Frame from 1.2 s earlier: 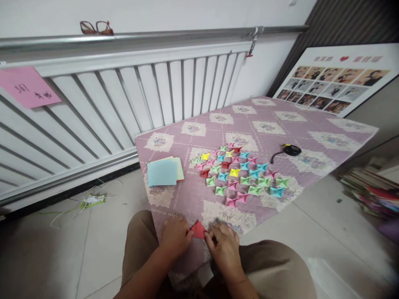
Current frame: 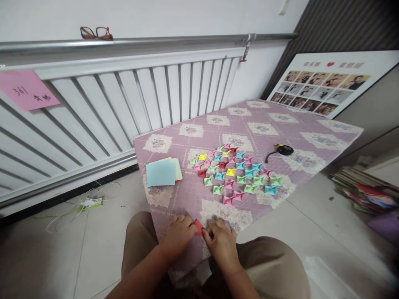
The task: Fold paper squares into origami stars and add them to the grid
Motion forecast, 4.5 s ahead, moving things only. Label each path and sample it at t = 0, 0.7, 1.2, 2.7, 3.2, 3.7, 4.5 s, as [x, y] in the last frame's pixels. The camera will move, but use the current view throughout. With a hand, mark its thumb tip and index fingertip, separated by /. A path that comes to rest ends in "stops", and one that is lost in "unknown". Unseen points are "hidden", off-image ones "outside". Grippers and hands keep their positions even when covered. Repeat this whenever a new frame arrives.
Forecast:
left hand: [194, 232]/[194, 232] [194, 232]/[197, 231] [192, 230]/[195, 228] [195, 248]/[198, 234] [196, 250]/[199, 233] [184, 247]/[189, 233] [186, 235]/[191, 231]
right hand: [205, 229]/[209, 236] [211, 229]/[209, 228] [199, 239]/[193, 231] [204, 235]/[195, 223] [204, 233]/[195, 221] [201, 241]/[193, 232] [199, 232]/[195, 231]

